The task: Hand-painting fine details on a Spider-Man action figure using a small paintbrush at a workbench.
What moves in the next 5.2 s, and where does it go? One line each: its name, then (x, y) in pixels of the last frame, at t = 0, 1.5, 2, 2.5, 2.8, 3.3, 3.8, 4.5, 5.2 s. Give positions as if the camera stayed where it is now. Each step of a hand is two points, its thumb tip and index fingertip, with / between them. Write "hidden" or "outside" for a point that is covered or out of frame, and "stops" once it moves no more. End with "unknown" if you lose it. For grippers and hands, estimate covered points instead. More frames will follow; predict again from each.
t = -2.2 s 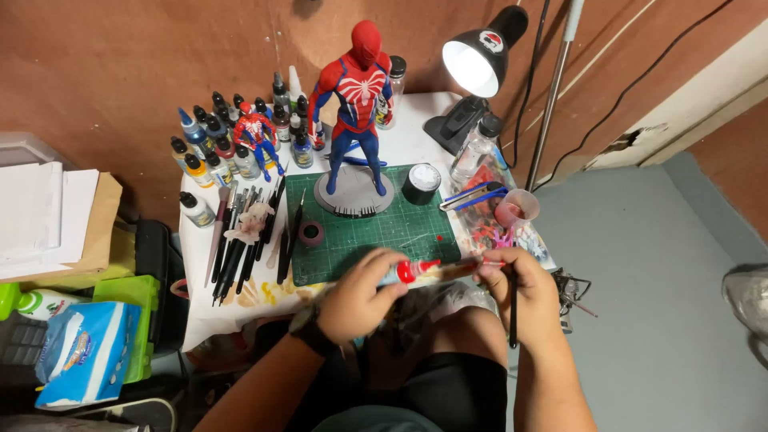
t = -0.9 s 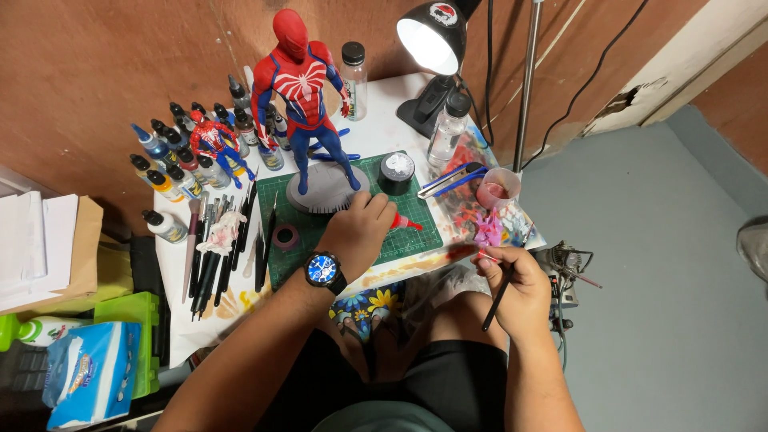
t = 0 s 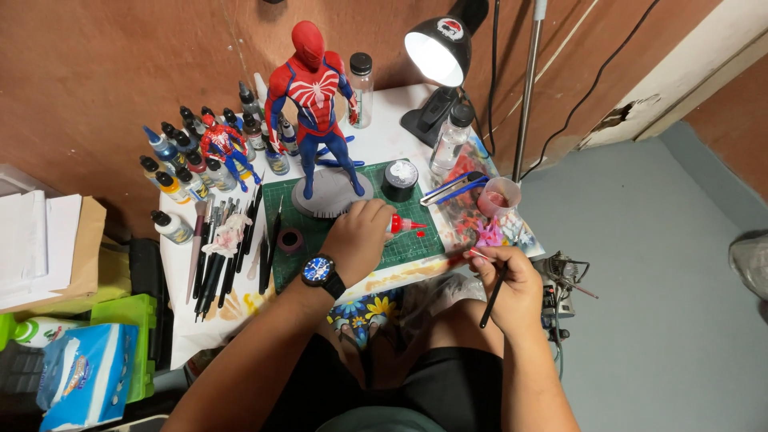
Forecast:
large Spider-Man figure: (318, 120) (318, 120) (318, 120) (318, 120) (318, 120) (318, 120) (319, 123) (314, 109) (252, 60)
black fine paintbrush: (494, 292) (426, 292) (434, 310) (441, 318) (442, 317) (456, 326) (473, 330) (483, 321) (480, 243)
red paint bottle: (391, 224) (361, 263) (131, 208) (176, 198) (167, 202) stops
small clear nozzle cap: (481, 254) (389, 258) (94, 188) (160, 183) (147, 186) stops
left hand: (392, 228)/(390, 213) (354, 269)/(353, 245) (134, 215)/(117, 195) (167, 213)/(166, 186) (120, 228)/(125, 220) (316, 168)/(306, 143) (317, 166)/(319, 146) (310, 158)/(313, 145) (336, 148)/(322, 137)
right hand: (473, 258)/(480, 248) (396, 260)/(402, 275) (411, 293)/(409, 285) (417, 299)/(416, 291) (419, 295)/(418, 290) (434, 310)/(431, 301) (452, 306)/(448, 300) (467, 295)/(451, 288) (461, 235)/(465, 229)

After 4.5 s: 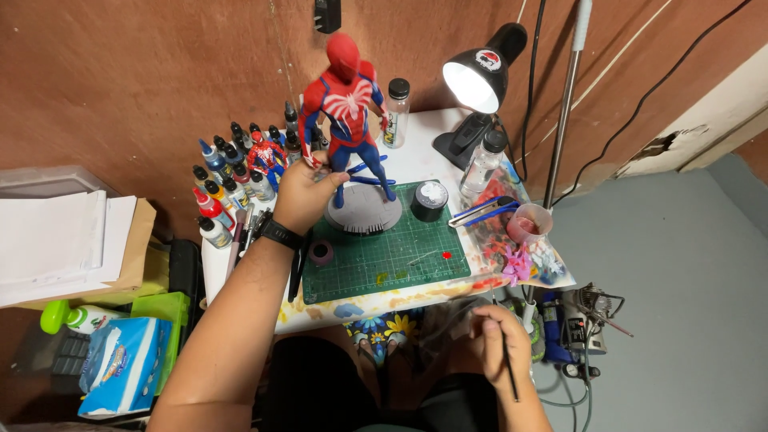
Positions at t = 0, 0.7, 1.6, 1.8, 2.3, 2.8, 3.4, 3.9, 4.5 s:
large Spider-Man figure: (352, 132) (305, 91) (344, 108) (344, 113) (346, 122) (348, 130) (364, 133) (394, 127) (341, 172)
black fine paintbrush: (505, 349) (505, 270) (503, 264) (503, 264) (509, 266) (521, 272) (487, 295) (494, 298) (520, 339)
left hand: (344, 176)/(347, 164) (369, 169)/(357, 158) (376, 174)/(376, 178) (373, 187)/(376, 189) (385, 191)/(375, 199) (391, 192)/(381, 200) (409, 206)/(372, 212) (433, 203)/(401, 206) (399, 218)/(397, 227)
right hand: (489, 321)/(474, 313) (486, 260)/(490, 254) (477, 255)/(472, 256) (476, 255)/(471, 256) (480, 256)/(476, 259) (496, 260)/(491, 259) (453, 284)/(454, 279) (459, 285)/(459, 280) (509, 296)/(506, 283)

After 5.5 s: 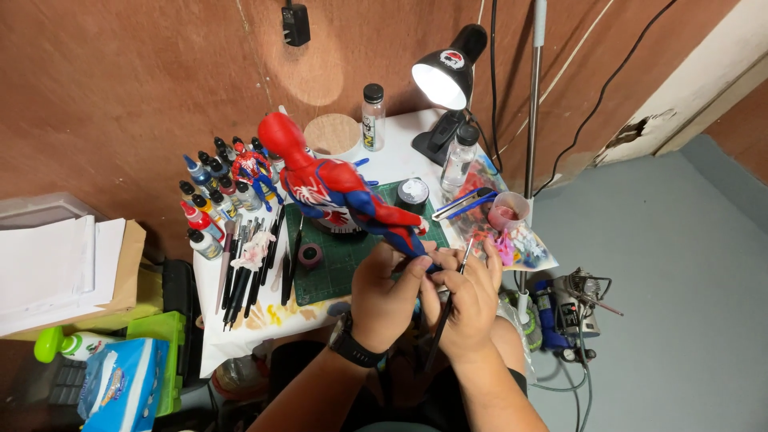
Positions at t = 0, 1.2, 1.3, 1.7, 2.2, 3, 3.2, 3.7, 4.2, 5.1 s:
large Spider-Man figure: (354, 210) (297, 241) (293, 241) (296, 244) (292, 254) (292, 262) stops
black fine paintbrush: (448, 306) (531, 341) (527, 337) (525, 331) (525, 340) stops
left hand: (424, 258)/(426, 245) (379, 258)/(375, 240) (378, 257)/(376, 239) (377, 256)/(375, 239) (379, 267)/(373, 248) (380, 273)/(374, 255) stops
right hand: (426, 273)/(439, 284) (499, 312)/(506, 305) (496, 309)/(504, 301) (490, 305)/(495, 298) (489, 313)/(491, 308) (490, 313)/(492, 310) (490, 313)/(492, 310) (488, 315)/(489, 311) (492, 316)/(492, 312) (495, 313)/(495, 310)

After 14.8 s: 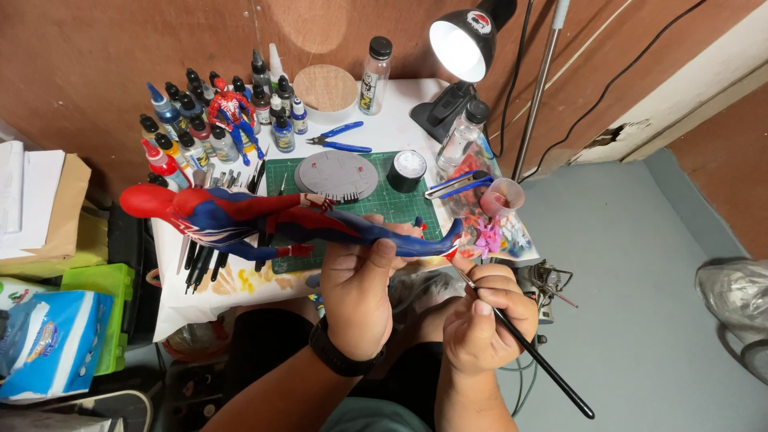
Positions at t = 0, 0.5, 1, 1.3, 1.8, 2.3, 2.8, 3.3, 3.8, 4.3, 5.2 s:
large Spider-Man figure: (280, 222) (282, 219) (281, 218) (283, 218) (285, 206) (368, 245) (399, 318) (401, 321) (417, 314) (416, 303) (275, 77)
black fine paintbrush: (522, 340) (523, 341) (523, 340) (527, 340) (541, 341) (615, 326) (615, 310) (615, 312) (607, 309) (601, 306) (574, 320)
left hand: (385, 242)/(379, 222) (387, 240)/(381, 219) (389, 237)/(384, 219) (390, 237)/(383, 218) (390, 232)/(395, 221) (361, 256)/(368, 240) (361, 238)/(357, 235) (371, 242)/(364, 239) (378, 234)/(373, 233) (370, 231)/(369, 234) (350, 188)/(353, 171)
right hand: (484, 302)/(484, 297) (483, 300)/(483, 296) (481, 297)/(483, 294) (486, 299)/(485, 295) (506, 312)/(507, 307) (585, 302)/(590, 300) (600, 307)/(610, 297) (599, 306)/(608, 297) (593, 301)/(600, 292) (586, 298)/(593, 289) (537, 294)/(540, 291)

